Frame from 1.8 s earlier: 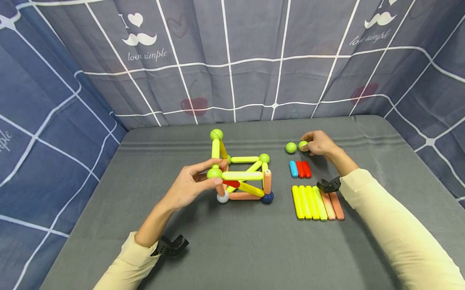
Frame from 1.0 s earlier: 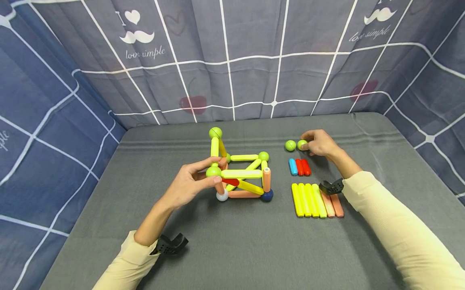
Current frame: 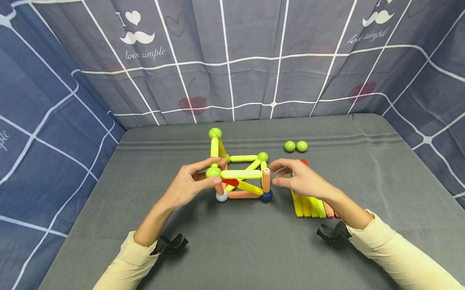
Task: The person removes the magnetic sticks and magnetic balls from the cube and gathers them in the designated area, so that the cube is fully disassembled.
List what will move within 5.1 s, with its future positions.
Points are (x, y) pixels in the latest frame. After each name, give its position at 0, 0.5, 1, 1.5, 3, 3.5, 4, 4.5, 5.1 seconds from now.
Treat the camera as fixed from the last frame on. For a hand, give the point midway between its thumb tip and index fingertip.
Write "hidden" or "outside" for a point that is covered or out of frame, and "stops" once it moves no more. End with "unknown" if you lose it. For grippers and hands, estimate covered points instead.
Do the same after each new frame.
long peach magnetic stick: (267, 180) (267, 180) (266, 179) (269, 176) (339, 189) (345, 196) (343, 201) stops
right hand: (269, 176) (265, 188) (264, 188) (265, 183) (335, 181) (339, 189) (336, 193) (336, 188) (272, 181)

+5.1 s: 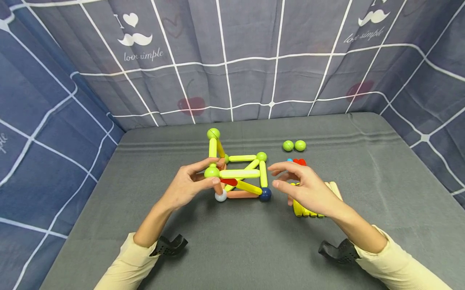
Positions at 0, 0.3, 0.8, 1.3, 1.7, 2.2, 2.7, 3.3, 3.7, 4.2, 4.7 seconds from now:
long light green magnetic stick: (239, 174) (240, 173) (240, 174) (252, 173) (281, 171) (310, 177) (320, 180) (340, 185) (347, 191) (349, 196) (346, 199)
right hand: (270, 180) (249, 178) (248, 179) (262, 176) (292, 172) (318, 174) (327, 175) (341, 174) (346, 178) (345, 184) (345, 184)

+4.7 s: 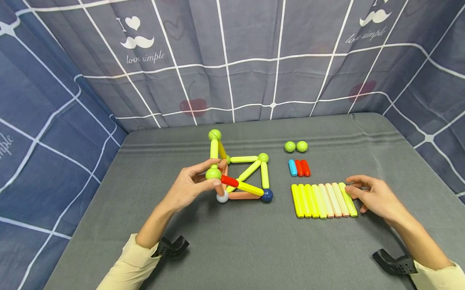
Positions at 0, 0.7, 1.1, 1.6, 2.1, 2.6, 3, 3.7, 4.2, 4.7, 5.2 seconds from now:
short red magnetic stick: (230, 181) (230, 181) (230, 181) (230, 181) (229, 180) (230, 179) (232, 177) (261, 169) (294, 163) (310, 161) (312, 164)
right hand: (348, 184) (334, 185) (298, 183) (241, 186) (226, 185) (224, 184) (228, 181) (258, 172) (292, 161) (309, 159) (311, 161)

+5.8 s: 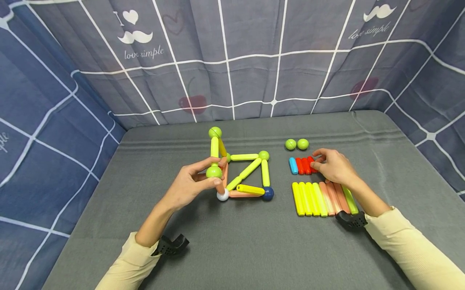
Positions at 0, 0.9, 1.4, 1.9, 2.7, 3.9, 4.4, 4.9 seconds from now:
long yellow magnetic stick: (251, 189) (251, 189) (251, 189) (248, 187) (248, 181) (255, 178) (271, 183) (308, 180)
right hand: (311, 160) (302, 164) (258, 190) (249, 194) (249, 187) (253, 180) (269, 182) (304, 174)

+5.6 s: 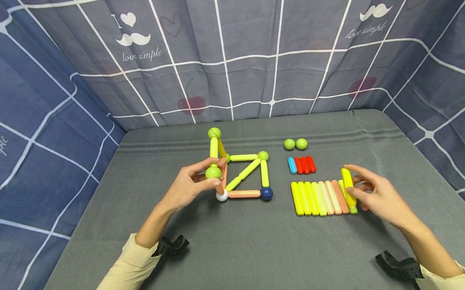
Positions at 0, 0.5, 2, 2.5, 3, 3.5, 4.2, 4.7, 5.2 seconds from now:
long yellow magnetic stick: (349, 187) (356, 195) stops
green magnetic ball: (213, 173) (213, 173) (213, 173) (213, 173) (214, 175) (220, 187) (221, 187) (240, 194) (254, 188)
left hand: (218, 173) (219, 172) (219, 172) (221, 173) (220, 175) (212, 161) (205, 144) (202, 158) (203, 169)
right hand: (347, 179) (356, 186) (331, 182) (267, 198) (263, 195) (268, 192) (268, 192) (267, 177) (261, 164)

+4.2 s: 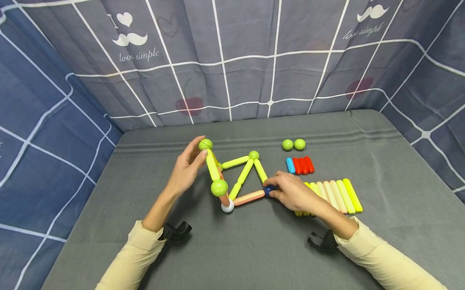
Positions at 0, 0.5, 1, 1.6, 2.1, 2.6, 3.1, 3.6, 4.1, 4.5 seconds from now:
green magnetic ball: (219, 188) (238, 195) (252, 189) (254, 187) (254, 189) (266, 178) (267, 175) (265, 173) stops
left hand: (203, 145) (200, 159) (201, 170) (202, 171) (203, 173) (209, 183) stops
right hand: (267, 192) (265, 177) (259, 165) (257, 202) (253, 212) (263, 202) (260, 180) (256, 176) (257, 175) (257, 172)

